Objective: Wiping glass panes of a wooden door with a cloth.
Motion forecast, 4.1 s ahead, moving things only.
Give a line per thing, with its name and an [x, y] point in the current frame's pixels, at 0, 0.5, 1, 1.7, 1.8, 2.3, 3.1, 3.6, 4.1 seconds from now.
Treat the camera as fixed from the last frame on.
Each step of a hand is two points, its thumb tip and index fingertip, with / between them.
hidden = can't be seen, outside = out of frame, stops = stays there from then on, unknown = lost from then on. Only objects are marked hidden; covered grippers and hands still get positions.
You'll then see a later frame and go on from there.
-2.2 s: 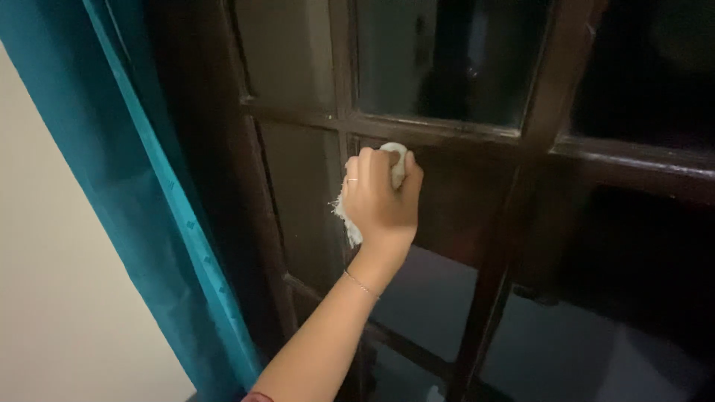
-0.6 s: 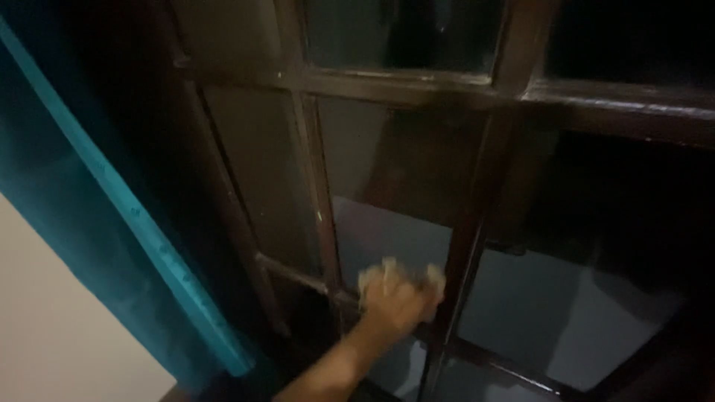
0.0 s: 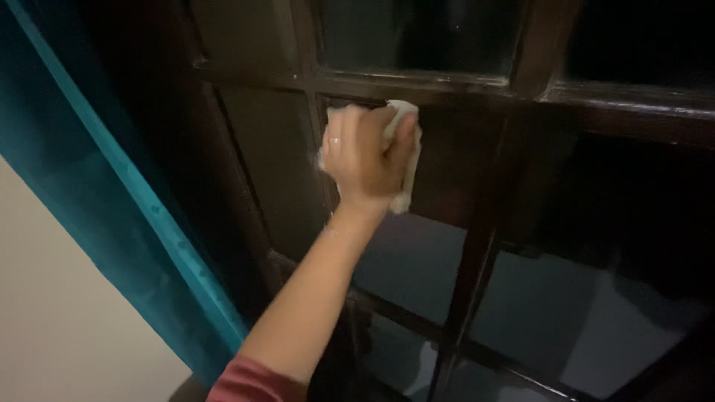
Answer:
off-white cleaning cloth: [378, 151] [400, 265] [371, 165] [435, 183] [366, 160] [358, 304] [404, 323] [424, 220] [446, 168]
left hand: [412, 136]/[396, 137] [430, 273]/[428, 267] [406, 145]/[393, 141] [453, 157]/[440, 160] [398, 134]/[387, 136] [368, 292]/[362, 293] [434, 320]/[428, 322] [443, 219]/[427, 221] [483, 168]/[472, 163]

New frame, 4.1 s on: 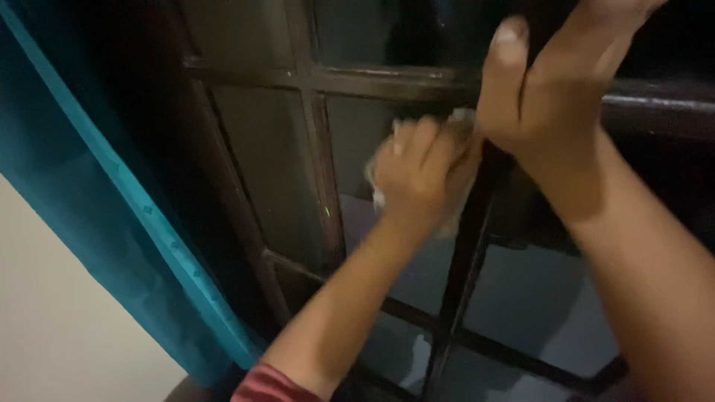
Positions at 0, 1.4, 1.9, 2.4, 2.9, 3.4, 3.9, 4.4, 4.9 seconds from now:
off-white cleaning cloth: [427, 165] [346, 163] [394, 168] [383, 297] [381, 121] [381, 301] [334, 118] [341, 287] [306, 118]
left hand: [464, 164]/[452, 159] [360, 126]/[348, 133] [446, 147]/[421, 157] [417, 339]/[407, 326] [435, 158]/[435, 159] [412, 339]/[403, 336] [388, 130]/[381, 137] [379, 326]/[369, 318] [351, 109]/[351, 123]
right hand: [531, 55]/outside [575, 32]/outside [586, 42]/outside [591, 42]/outside [564, 31]/outside [570, 23]/outside [583, 30]/outside [597, 7]/outside [595, 14]/outside

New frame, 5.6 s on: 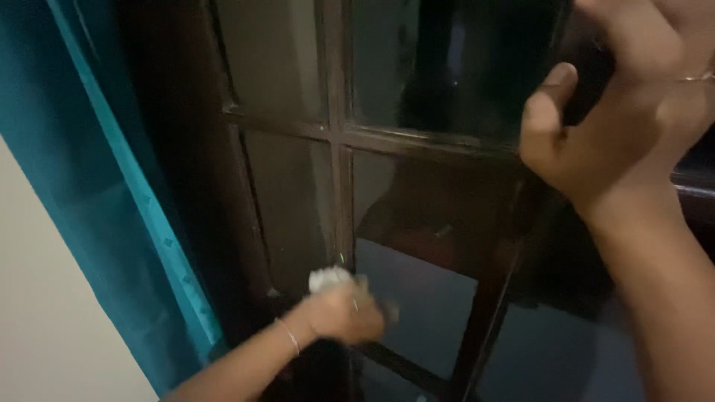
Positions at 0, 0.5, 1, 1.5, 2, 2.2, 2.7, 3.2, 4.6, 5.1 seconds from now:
off-white cleaning cloth: [344, 290] [358, 203] [393, 291] [346, 268] [390, 215] [359, 203] [353, 208] [411, 328] outside outside
left hand: [371, 322]/[369, 316] [413, 199]/[403, 198] [444, 329]/[431, 325] [378, 274]/[365, 268] [430, 204]/[412, 218] [404, 183]/[386, 195] [379, 178]/[369, 184] [438, 330]/[430, 334] [321, 397]/[318, 355] [338, 390]/[341, 391]
right hand: [600, 104]/[585, 44] [575, 92]/[561, 38] [584, 113]/[572, 53] [566, 97]/[558, 35] [596, 75]/[587, 26] [601, 88]/[608, 33] [568, 92]/[549, 36] [549, 125]/[519, 85] outside outside

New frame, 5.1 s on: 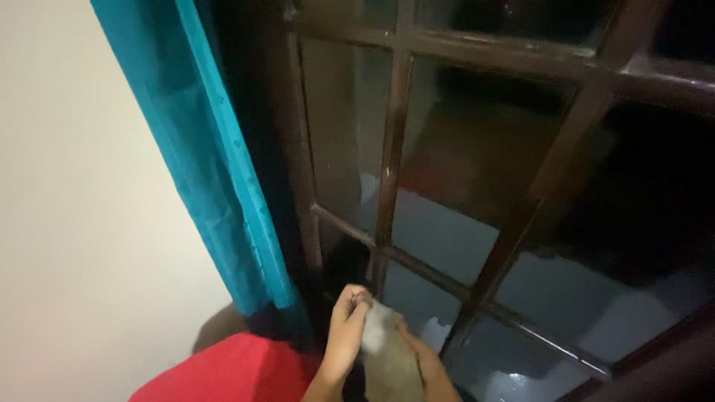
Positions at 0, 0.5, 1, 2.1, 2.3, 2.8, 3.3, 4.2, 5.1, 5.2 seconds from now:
off-white cleaning cloth: [388, 348] [519, 170] [449, 203] [452, 277] [471, 233] [461, 235] [513, 98] [540, 107] [502, 117] [458, 175]
left hand: [366, 300]/[368, 301] [344, 280]/[337, 261] [386, 268]/[380, 235] [385, 272]/[386, 243] [385, 271]/[385, 242] [383, 269]/[383, 240] [379, 265]/[379, 242] [378, 265]/[379, 243] [373, 269]/[378, 246] [374, 270]/[378, 247]
right hand: [401, 325]/[386, 332] [489, 200]/[497, 189] [422, 222]/[420, 201] [442, 286]/[429, 266] [472, 250]/[463, 233] [449, 239]/[441, 214] [476, 123]/[474, 100] [511, 118]/[510, 111] [473, 135]/[468, 126] [440, 192]/[436, 182]

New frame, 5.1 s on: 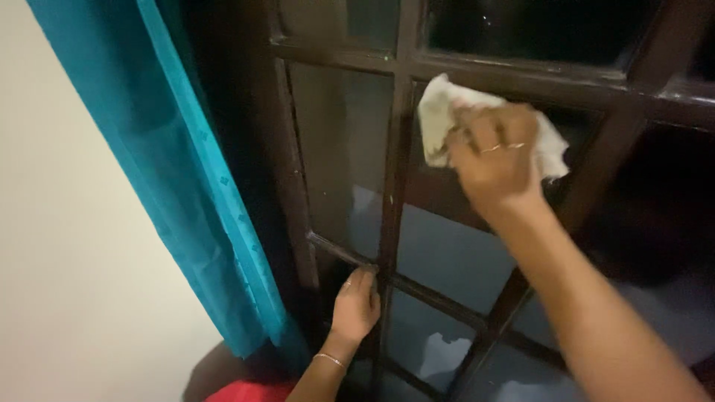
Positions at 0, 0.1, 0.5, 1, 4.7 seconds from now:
off-white cleaning cloth: [487, 130] [449, 190] [460, 256] [447, 274] outside
left hand: [371, 289]/[374, 264] [372, 290]/[374, 266] [373, 290]/[378, 265] [373, 290]/[375, 265] [426, 343]/[433, 316]
right hand: [460, 149]/[455, 141] [432, 208]/[427, 198] [454, 263]/[445, 248] [442, 280]/[438, 270] [620, 263]/[627, 198]

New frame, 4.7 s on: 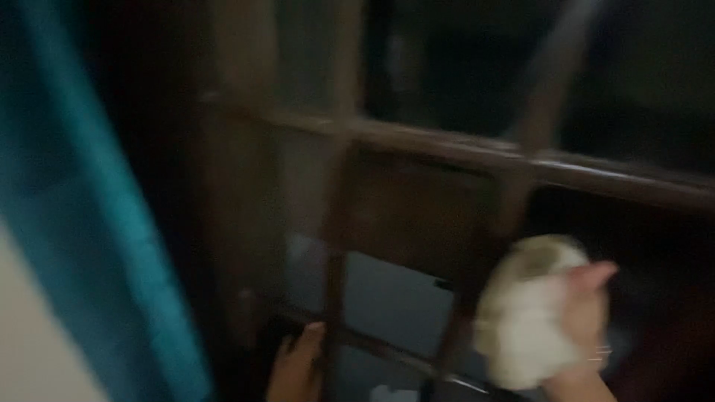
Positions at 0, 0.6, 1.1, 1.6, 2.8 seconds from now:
off-white cleaning cloth: [530, 310] [284, 258] [237, 187] [241, 278] [249, 345]
left hand: [337, 400]/[343, 368] outside/[245, 371] outside/[214, 375] outside/[204, 360] [55, 217]/[62, 159]
right hand: [459, 285]/[451, 231] [273, 283]/[256, 253] [230, 214]/[214, 195] [222, 294]/[217, 279] [234, 358]/[229, 340]

